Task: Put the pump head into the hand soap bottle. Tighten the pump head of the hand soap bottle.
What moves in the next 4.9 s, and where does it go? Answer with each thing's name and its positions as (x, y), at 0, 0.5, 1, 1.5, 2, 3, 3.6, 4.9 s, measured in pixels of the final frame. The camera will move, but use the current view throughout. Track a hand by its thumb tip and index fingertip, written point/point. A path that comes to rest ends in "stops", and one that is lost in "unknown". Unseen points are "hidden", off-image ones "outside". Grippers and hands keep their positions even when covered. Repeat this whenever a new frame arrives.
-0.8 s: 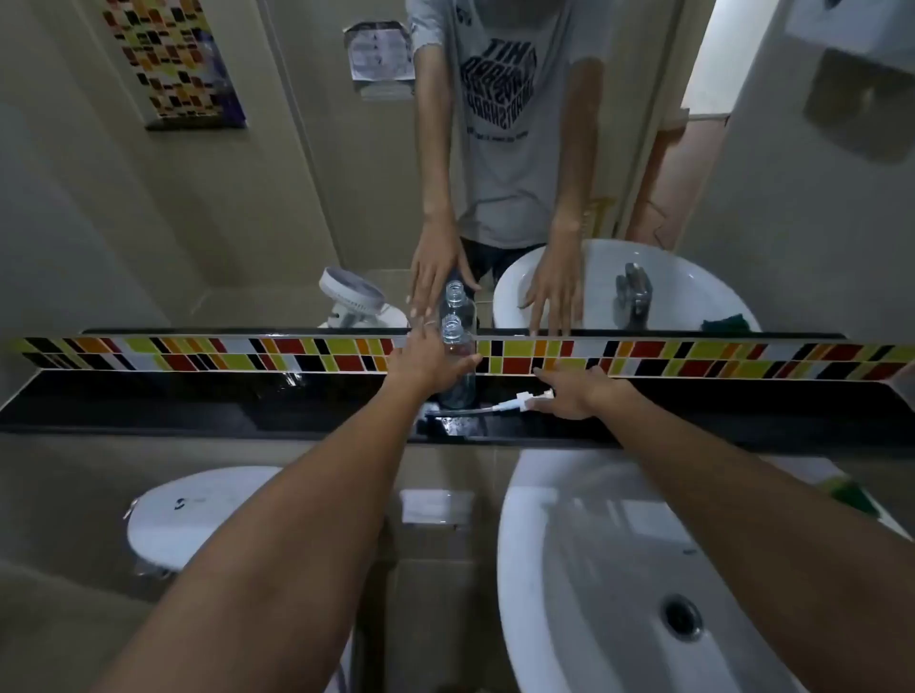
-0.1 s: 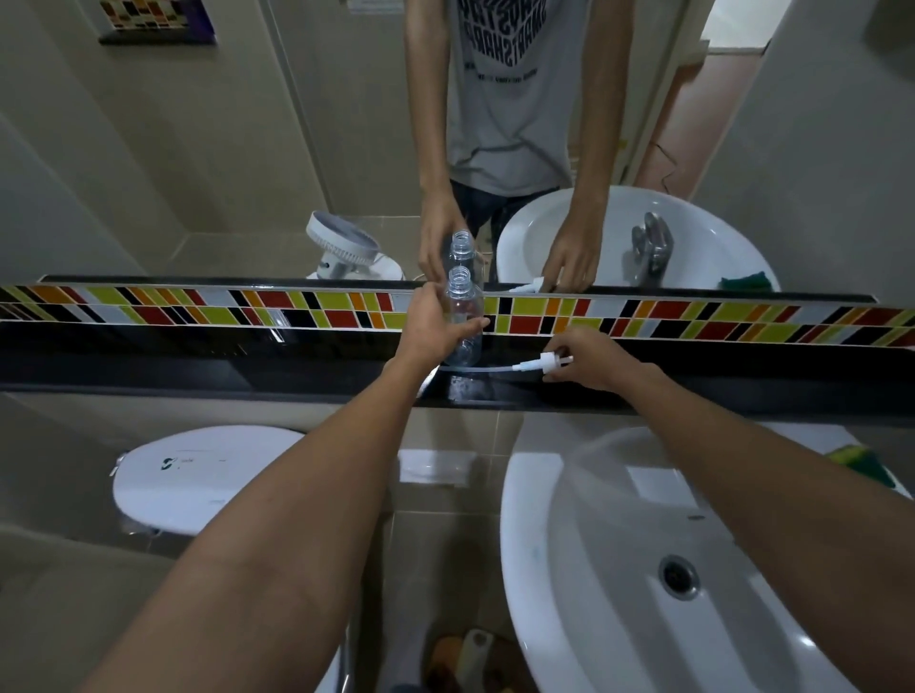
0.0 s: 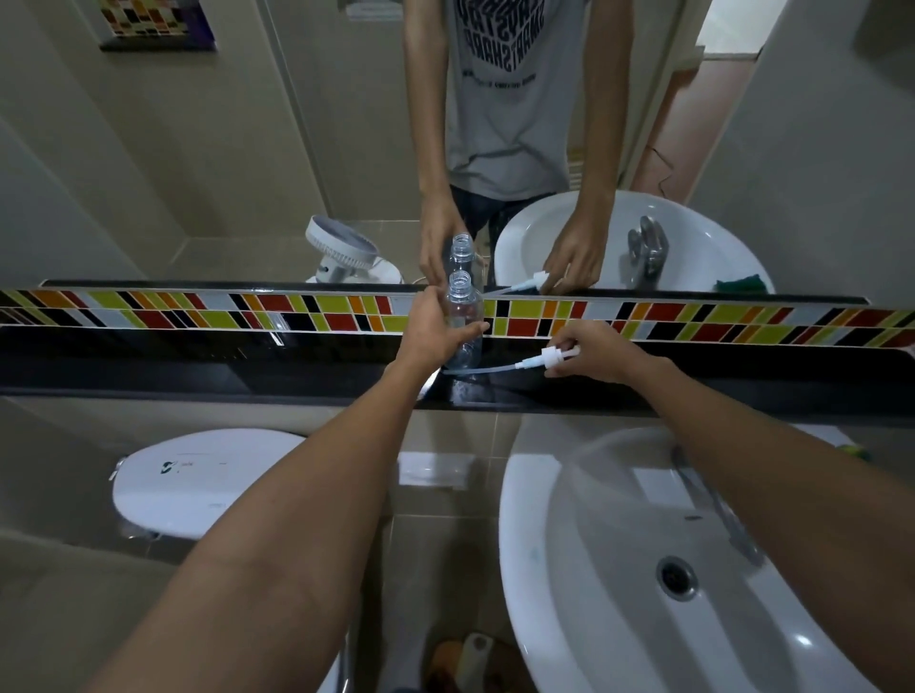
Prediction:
white pump head with tube: (550, 357) (554, 314) (561, 195) (518, 131) (483, 233) (478, 285) stops
left hand: (488, 329)/(456, 299) (493, 337)/(462, 299) (493, 345)/(477, 309) stops
right hand: (552, 379)/(555, 359) (554, 328)/(557, 323) (556, 220)/(563, 193) (512, 155)/(519, 130) (485, 256)/(493, 224) (458, 311)/(489, 284) (468, 300)/(486, 270) (465, 309)/(475, 277)

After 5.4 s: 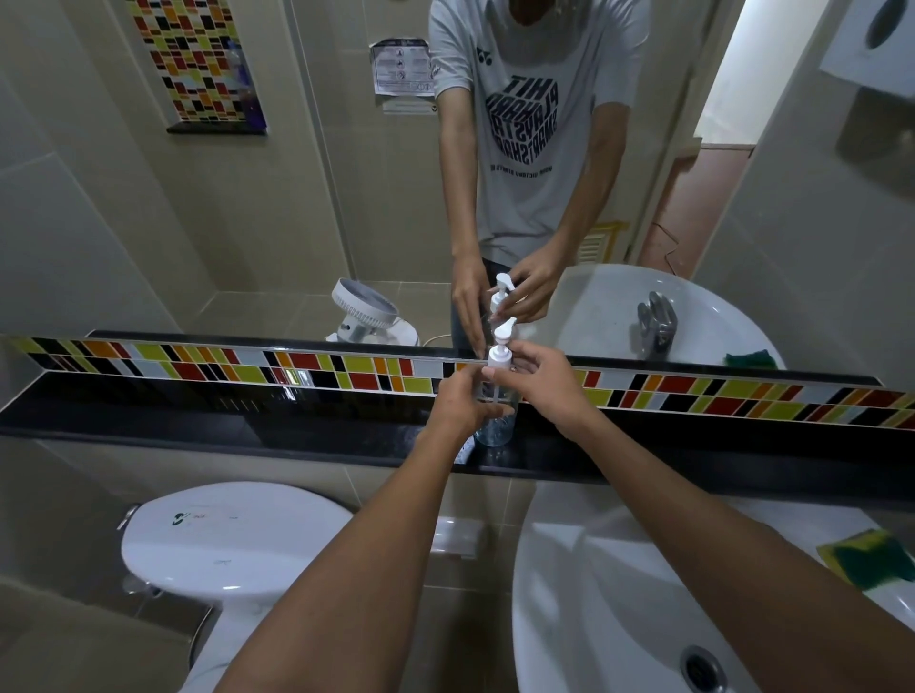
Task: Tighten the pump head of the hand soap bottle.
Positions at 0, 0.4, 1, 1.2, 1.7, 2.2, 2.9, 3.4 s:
right hand: (489, 376)/(494, 345) (487, 373)/(499, 345) (493, 371)/(502, 345) (486, 370)/(504, 353) (495, 374)/(502, 349) (483, 362)/(509, 355) (507, 326)/(502, 330) (514, 321)/(508, 332)

